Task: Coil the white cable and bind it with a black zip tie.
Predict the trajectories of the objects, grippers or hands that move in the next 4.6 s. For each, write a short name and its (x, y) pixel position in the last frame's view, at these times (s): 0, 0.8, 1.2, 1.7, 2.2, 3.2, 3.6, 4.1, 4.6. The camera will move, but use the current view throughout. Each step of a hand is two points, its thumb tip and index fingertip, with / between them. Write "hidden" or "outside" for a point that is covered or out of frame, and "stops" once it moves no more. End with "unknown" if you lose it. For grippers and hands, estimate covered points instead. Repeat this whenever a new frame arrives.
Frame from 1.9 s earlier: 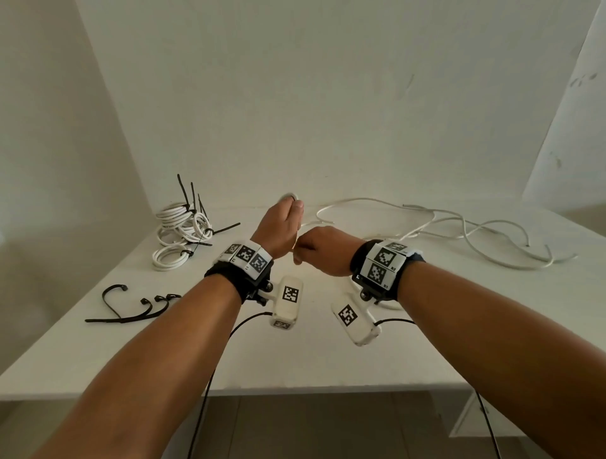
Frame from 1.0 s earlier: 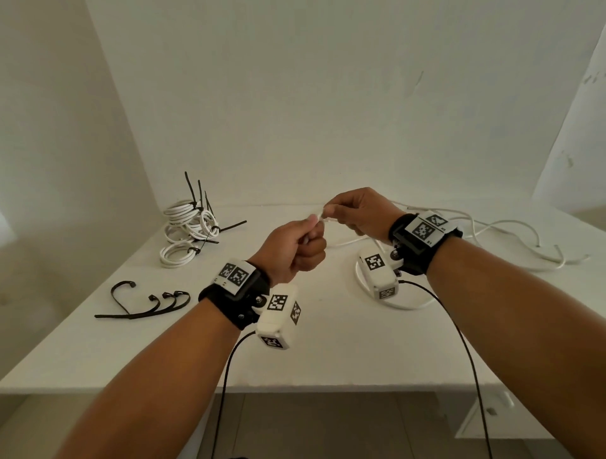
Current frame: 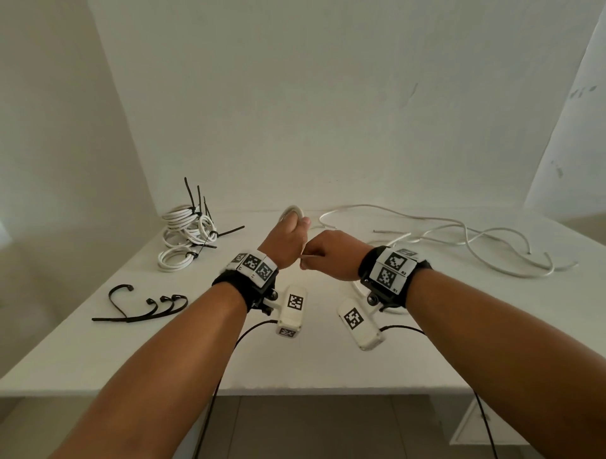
white cable: (293, 216) (310, 210) (300, 209) (296, 229) (315, 229) (289, 195) (304, 215) (326, 250) (330, 256)
left hand: (305, 220)/(299, 230) (297, 195)/(298, 218) (304, 196)/(305, 212) (307, 232)/(301, 245) (316, 227)/(307, 249) (305, 193)/(304, 213) (312, 205)/(315, 233) (326, 203)/(315, 246) (326, 192)/(321, 239)
right hand: (303, 260)/(308, 267) (321, 214)/(314, 228) (308, 240)/(307, 258) (305, 263)/(309, 270) (325, 226)/(324, 225) (305, 254)/(309, 269) (312, 245)/(313, 254) (326, 223)/(323, 226) (328, 230)/(323, 224)

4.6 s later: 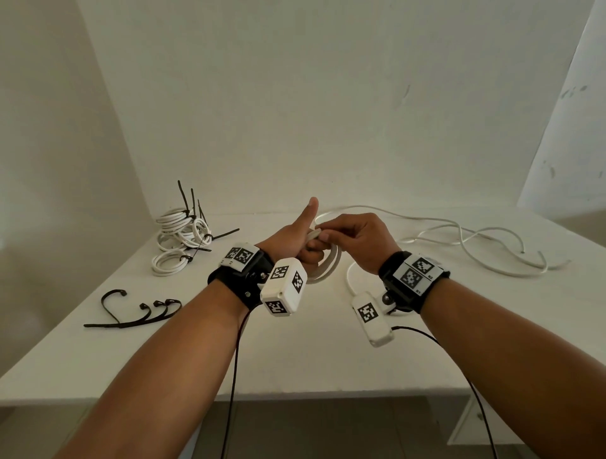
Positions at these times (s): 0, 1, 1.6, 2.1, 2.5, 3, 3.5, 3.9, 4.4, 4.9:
white cable: (324, 258) (299, 242) (120, 271) (52, 295) (68, 289) (144, 270) (245, 269) (291, 274) (312, 270) (313, 252)
black zip tie: (103, 304) (103, 304) (102, 308) (101, 311) (108, 301) (154, 243) (249, 236) (287, 256) (310, 261) (306, 248)
left hand: (319, 194)/(315, 242) (288, 208)/(286, 225) (105, 246)/(97, 257) (36, 273)/(21, 284) (52, 263)/(35, 276) (138, 240)/(119, 253) (247, 229)/(237, 248) (284, 238)/(282, 247) (307, 237)/(312, 245) (302, 225)/(305, 237)
right hand: (322, 233)/(317, 227) (299, 212)/(304, 221) (164, 280)/(165, 285) (112, 303)/(104, 310) (114, 300)/(112, 291) (174, 243)/(169, 256) (254, 236)/(251, 238) (287, 260)/(289, 258) (319, 244)/(315, 246) (309, 262)/(300, 247)

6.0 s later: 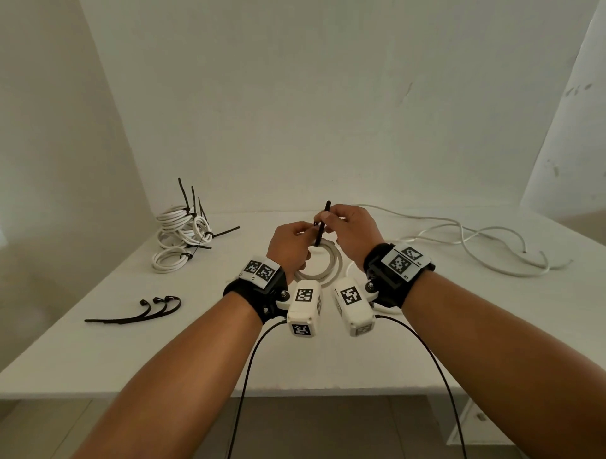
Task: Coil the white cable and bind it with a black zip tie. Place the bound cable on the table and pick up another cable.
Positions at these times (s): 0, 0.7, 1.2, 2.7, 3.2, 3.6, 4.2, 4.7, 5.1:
white cable: (320, 263) (325, 266) (319, 272) (298, 275) (256, 271) (178, 242) (174, 257) (169, 251) (169, 251)
black zip tie: (322, 227) (322, 243) (325, 243) (308, 228) (252, 241) (177, 205) (190, 247) stops
left hand: (315, 226)/(323, 233) (317, 238)/(320, 242) (321, 231)/(327, 239) (300, 235)/(309, 249) (247, 238)/(256, 251) (185, 228)/(192, 224) (183, 255)/(180, 248) (238, 229)/(239, 228) (282, 237)/(302, 236)
right hand: (326, 213)/(317, 220) (323, 228)/(324, 235) (330, 226)/(329, 235) (300, 214)/(303, 231) (270, 222)/(268, 243) (257, 286)/(290, 258) (258, 285)/(290, 258) (274, 289)/(317, 259) (289, 290)/(331, 258)

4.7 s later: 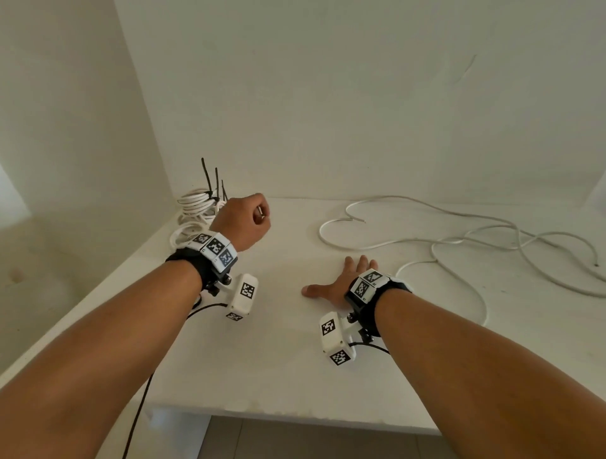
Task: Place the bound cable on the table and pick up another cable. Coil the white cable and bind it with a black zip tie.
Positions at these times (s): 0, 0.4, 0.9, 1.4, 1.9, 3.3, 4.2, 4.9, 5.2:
white cable: (454, 240) (454, 240) (467, 233) (362, 216) (394, 187) (380, 255) (378, 221) (369, 199) (370, 247)
left hand: (267, 220)/(268, 219) (313, 230)/(334, 230) (322, 221)/(324, 222) (333, 205)/(339, 213) (363, 198)/(366, 224) (337, 238)/(329, 258) (344, 184)/(351, 204) (345, 191)/(349, 218) (340, 237)/(341, 251)
right hand: (303, 290)/(350, 257) (320, 293)/(367, 257) (325, 290)/(367, 260) (351, 206)/(346, 209) (385, 174)/(378, 181) (345, 239)/(350, 246) (355, 220)/(360, 248) (340, 247)/(337, 268) (351, 251)/(357, 257)

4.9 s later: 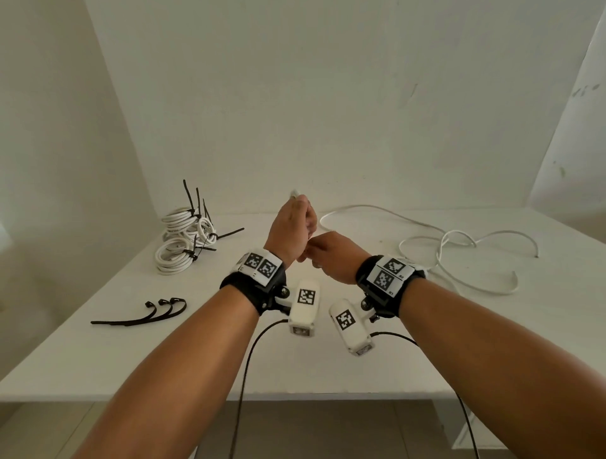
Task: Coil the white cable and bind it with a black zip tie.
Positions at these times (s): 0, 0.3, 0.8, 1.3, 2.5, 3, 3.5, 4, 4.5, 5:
white cable: (296, 197) (306, 234) (310, 240) (313, 232) (316, 242) (307, 225) (300, 204) (279, 217) (299, 240) (312, 237)
left hand: (304, 200)/(308, 221) (306, 240)/(306, 251) (313, 221)/(310, 243) (304, 203)/(299, 234) (313, 232)/(307, 257) (297, 198)/(312, 223) (284, 177)/(312, 180) (288, 214)/(295, 218) (302, 236)/(312, 253) (316, 226)/(324, 252)
right hand: (305, 248)/(303, 266) (314, 250)/(320, 256) (315, 233)/(315, 231) (321, 222)/(324, 245) (322, 242)/(327, 240) (322, 220)/(320, 237) (326, 238)/(317, 251) (300, 269)/(295, 279) (305, 254)/(305, 265) (318, 225)/(323, 227)

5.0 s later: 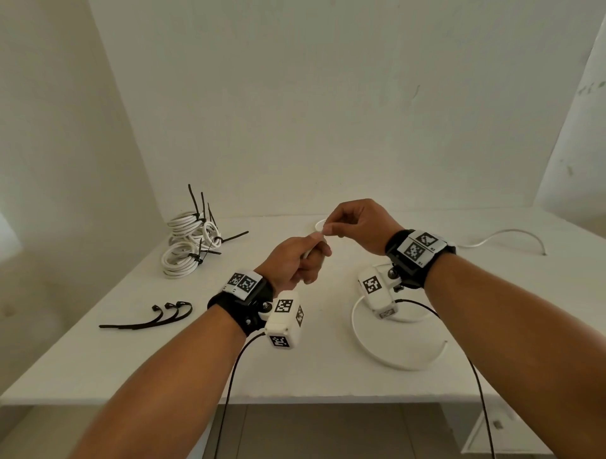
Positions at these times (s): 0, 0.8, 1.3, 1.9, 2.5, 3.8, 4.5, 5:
white cable: (316, 240) (324, 236) (312, 247) (218, 259) (99, 300) (254, 275) (320, 276) (314, 277)
black zip tie: (151, 322) (151, 322) (151, 322) (151, 322) (151, 322) (267, 240) (316, 268) (311, 252)
left hand: (320, 229)/(328, 254) (319, 216)/(308, 244) (305, 219)/(312, 240) (205, 235)/(215, 238) (80, 280)/(88, 279) (247, 249)/(250, 253) (310, 249)/(310, 257) (305, 249)/(306, 257)
right hand: (321, 227)/(326, 230) (329, 228)/(317, 218) (320, 234)/(306, 222) (213, 243)/(223, 237) (151, 305)/(165, 290) (263, 244)/(262, 243) (322, 247)/(317, 232) (313, 248)/(313, 248)

